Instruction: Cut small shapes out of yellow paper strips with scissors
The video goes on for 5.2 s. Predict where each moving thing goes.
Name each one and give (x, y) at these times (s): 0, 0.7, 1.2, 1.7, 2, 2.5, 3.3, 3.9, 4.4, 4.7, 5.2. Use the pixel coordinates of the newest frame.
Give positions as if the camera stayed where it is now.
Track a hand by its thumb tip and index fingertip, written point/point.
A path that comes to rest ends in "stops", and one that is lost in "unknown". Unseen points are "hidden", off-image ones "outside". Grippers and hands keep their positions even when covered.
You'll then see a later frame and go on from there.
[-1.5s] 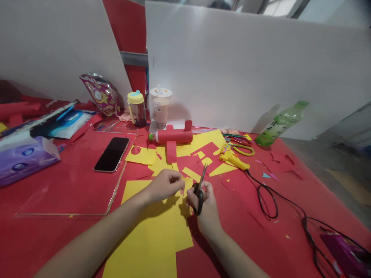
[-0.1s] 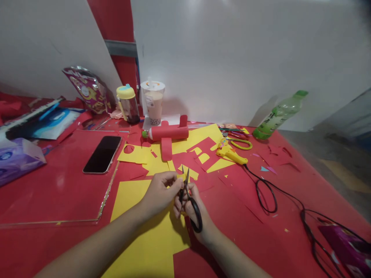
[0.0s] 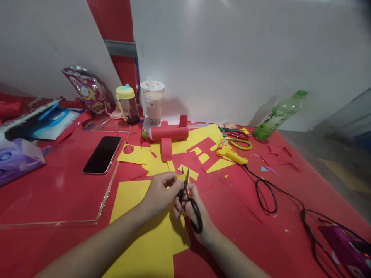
left hand: (183, 179)/(179, 193) (185, 179)/(182, 192) (184, 179)/(180, 192) (183, 178)/(178, 191) (182, 178)/(178, 190) (183, 179)/(179, 191) (184, 178)/(180, 193) (181, 178)/(174, 190) (178, 179)/(172, 190) stops

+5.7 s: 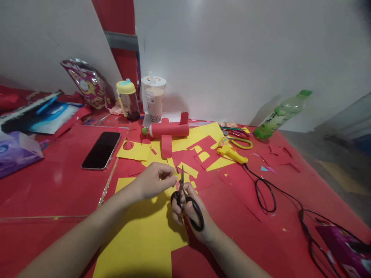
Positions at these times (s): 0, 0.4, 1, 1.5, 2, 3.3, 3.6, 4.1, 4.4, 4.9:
black-handled scissors: (184, 195) (183, 194) (184, 196) (184, 195) (184, 195) (188, 191) (187, 192) (181, 183) (177, 173) (178, 168)
small yellow paper piece: (178, 177) (177, 177) (179, 179) (179, 178) (178, 179) (171, 185) (171, 195) (167, 190) (163, 179) (165, 169)
left hand: (177, 178)/(167, 187) (177, 178)/(165, 186) (178, 180)/(168, 188) (177, 181)/(168, 187) (178, 181)/(166, 186) (168, 186)/(160, 192) (164, 193)/(157, 195) (159, 191)/(153, 192) (158, 181)/(150, 186) (162, 174)/(155, 181)
right hand: (189, 201)/(183, 199) (188, 202)/(183, 199) (190, 203)/(183, 200) (191, 202)/(183, 200) (190, 203)/(184, 200) (185, 194)/(188, 192) (173, 193)/(188, 187) (170, 189)/(184, 180) (166, 180)/(179, 170) (167, 174)/(180, 166)

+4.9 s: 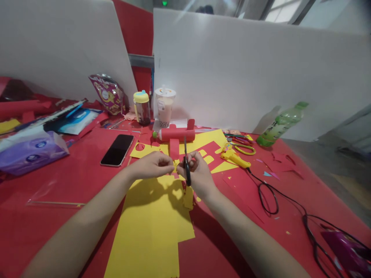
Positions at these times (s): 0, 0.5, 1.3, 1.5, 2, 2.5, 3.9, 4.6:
black-handled scissors: (187, 164) (195, 159) (195, 175) (192, 180) (191, 180) (193, 179) (199, 180) (198, 181)
small yellow paper piece: (176, 165) (180, 160) (180, 160) (179, 156) (183, 160) (185, 161) (188, 162) (187, 164)
left hand: (173, 169)/(167, 175) (181, 163)/(174, 173) (181, 163)/(177, 174) (181, 159)/(177, 170) (185, 162)/(181, 174) (188, 164)/(185, 177) (192, 165)/(188, 180) (191, 166)/(191, 182)
right hand: (177, 170)/(189, 163) (182, 161)/(197, 158) (184, 176)/(196, 172) (186, 182)/(192, 179) (188, 183)/(191, 181) (190, 183)/(193, 181) (201, 185)/(195, 184) (197, 183)/(193, 184)

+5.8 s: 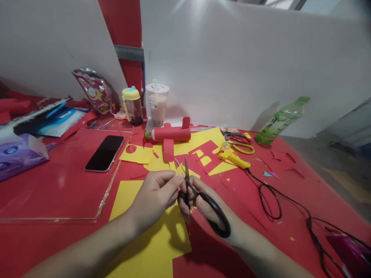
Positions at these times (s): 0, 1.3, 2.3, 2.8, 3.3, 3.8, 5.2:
small yellow paper piece: (180, 173) (180, 174) (178, 175) (180, 176) (178, 178) (177, 178) (175, 180)
left hand: (186, 174)/(185, 195) (185, 175)/(177, 193) (181, 177)/(170, 194) (183, 178)/(172, 195) (181, 179)/(170, 198) (180, 180)/(168, 198) (181, 182)/(166, 195)
right hand: (197, 200)/(187, 198) (202, 199)/(194, 200) (201, 204)/(195, 201) (203, 202)/(194, 202) (201, 204)/(195, 202) (202, 205)/(195, 204) (194, 207)/(194, 201)

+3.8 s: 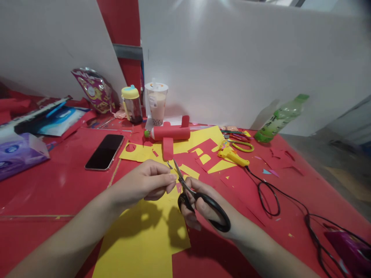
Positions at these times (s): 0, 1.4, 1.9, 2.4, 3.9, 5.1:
black-handled scissors: (190, 192) (190, 195) (188, 195) (188, 181) stops
small yellow paper piece: (175, 175) (173, 176) (170, 177) (174, 185) (177, 187) (181, 184)
left hand: (178, 177)/(166, 194) (179, 179)/(164, 192) (174, 180)/(160, 191) (175, 189)/(163, 195) (174, 193)/(170, 198) (179, 185)/(171, 193)
right hand: (199, 200)/(193, 200) (191, 202)/(192, 198) (186, 203)/(193, 196) (179, 182)/(189, 180) (181, 187)/(191, 174) (180, 186)/(192, 172)

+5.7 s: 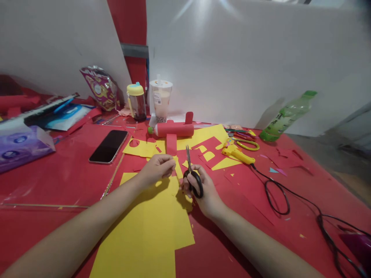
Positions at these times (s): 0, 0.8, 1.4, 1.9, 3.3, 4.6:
black-handled scissors: (191, 175) (185, 180) stops
left hand: (176, 162)/(170, 171) (181, 163)/(176, 174) (181, 163)/(176, 176) (182, 163)/(174, 177) (180, 166)/(174, 179) (178, 168)/(170, 178)
right hand: (187, 174)/(192, 172) (184, 180)/(187, 180) (185, 180)/(188, 179) (187, 180)/(188, 180) (186, 183)/(186, 184) (188, 182)/(186, 185)

